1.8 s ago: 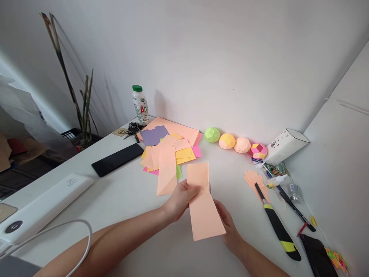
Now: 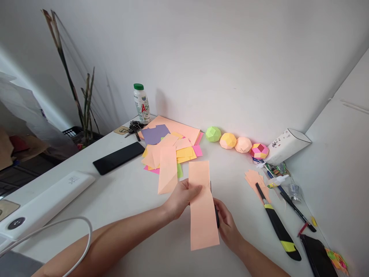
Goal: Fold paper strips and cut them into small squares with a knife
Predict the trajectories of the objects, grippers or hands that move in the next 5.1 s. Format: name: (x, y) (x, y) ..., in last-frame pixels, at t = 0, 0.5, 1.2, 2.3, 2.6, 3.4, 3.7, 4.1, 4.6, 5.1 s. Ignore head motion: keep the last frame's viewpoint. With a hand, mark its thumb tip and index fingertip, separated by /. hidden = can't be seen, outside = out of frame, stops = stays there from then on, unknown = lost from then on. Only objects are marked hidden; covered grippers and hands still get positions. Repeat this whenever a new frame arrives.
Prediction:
peach paper strip: (202, 205) (202, 205) (202, 207) (201, 208) (202, 209) (202, 211) (202, 211) (202, 213) stops
left hand: (206, 185)/(206, 191) (205, 185)/(207, 191) (207, 188)/(207, 194) (207, 186)/(208, 193) (207, 186)/(209, 194) (206, 185)/(210, 196) stops

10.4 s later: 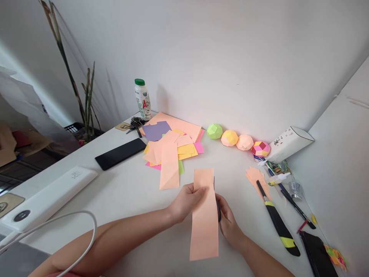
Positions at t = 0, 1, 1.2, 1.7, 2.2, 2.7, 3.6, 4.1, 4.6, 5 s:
peach paper strip: (205, 215) (205, 215) (204, 211) (200, 196) (197, 200) (197, 202) (202, 209) (214, 211) (211, 217) (211, 219)
black-handled scissors: (217, 202) (216, 199) (218, 196) (214, 201) (231, 187) (279, 200) stops
left hand: (209, 186)/(215, 199) (210, 186)/(214, 198) (208, 182)/(212, 192) (203, 174)/(198, 188) (200, 173)/(205, 184) (201, 175)/(203, 189) (208, 189)/(215, 198) (216, 208)/(224, 208) (204, 228)/(206, 209) (210, 249)/(212, 232)
right hand: (214, 204)/(209, 193) (214, 203)/(209, 193) (217, 200)/(212, 192) (214, 207)/(209, 196) (230, 190)/(232, 185) (292, 202)/(283, 198) (212, 231)/(202, 227) unknown

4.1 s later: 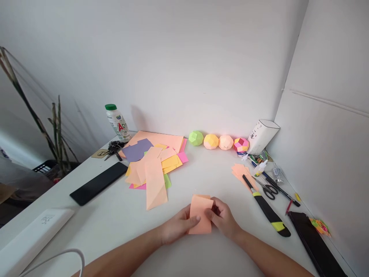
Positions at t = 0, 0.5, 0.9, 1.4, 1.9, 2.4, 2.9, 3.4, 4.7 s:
peach paper strip: (201, 215) (203, 221) (203, 223) (204, 223) (204, 223) (204, 223) (204, 223) (204, 223) (205, 228)
left hand: (200, 211)/(211, 208) (197, 234)/(197, 215) (206, 255)/(207, 236) (202, 240)/(205, 229) (204, 241)/(206, 228) (200, 238)/(205, 222) (200, 237)/(205, 224) (201, 236)/(205, 223) (202, 238)/(207, 219)

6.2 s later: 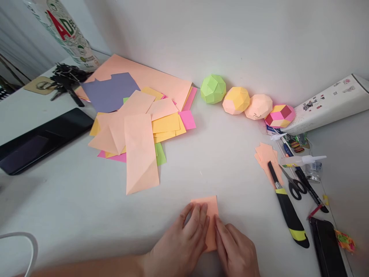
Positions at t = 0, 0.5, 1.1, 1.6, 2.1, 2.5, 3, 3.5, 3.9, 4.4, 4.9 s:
peach paper strip: (209, 222) (209, 222) (210, 224) (210, 230) (207, 230) (207, 231) (207, 235) (207, 229) (211, 231) (213, 250) (211, 261)
left hand: (206, 244)/(209, 221) (205, 239)/(210, 218) (210, 247)/(207, 218) (207, 254)/(206, 225) (200, 262)/(219, 226) (195, 259)/(215, 221) (197, 267)/(217, 223) (200, 260)/(211, 229) (203, 240)/(204, 243) (215, 256)/(207, 249) (216, 267)/(207, 260)
right hand: (221, 232)/(214, 218) (224, 232)/(215, 219) (214, 231)/(216, 208) (221, 258)/(212, 255) (210, 265)/(202, 258) (223, 257)/(213, 254) (225, 263)/(218, 253) (220, 254)/(213, 253) (227, 247)/(222, 252) (222, 258)/(223, 260) (216, 257)/(218, 260)

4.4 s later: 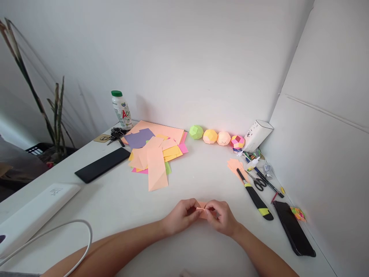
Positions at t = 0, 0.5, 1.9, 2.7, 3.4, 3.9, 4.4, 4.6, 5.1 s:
peach paper strip: (202, 210) (202, 216) (204, 211) (195, 223) (203, 199) (195, 225) (195, 208) (202, 200) (198, 203)
left hand: (203, 210)/(199, 214) (204, 214)/(199, 217) (202, 201)/(194, 207) (199, 197)/(190, 201) (196, 190)/(202, 204) (201, 220)/(205, 219) (194, 188)/(194, 189) (196, 190)/(203, 195) (202, 203)/(206, 203)
right hand: (207, 211)/(208, 216) (204, 215)/(206, 218) (211, 206)/(215, 209) (212, 206)/(215, 208) (215, 214)/(209, 210) (216, 211)/(209, 208) (211, 217)/(205, 222) (212, 212)/(206, 217) (207, 217)/(204, 218)

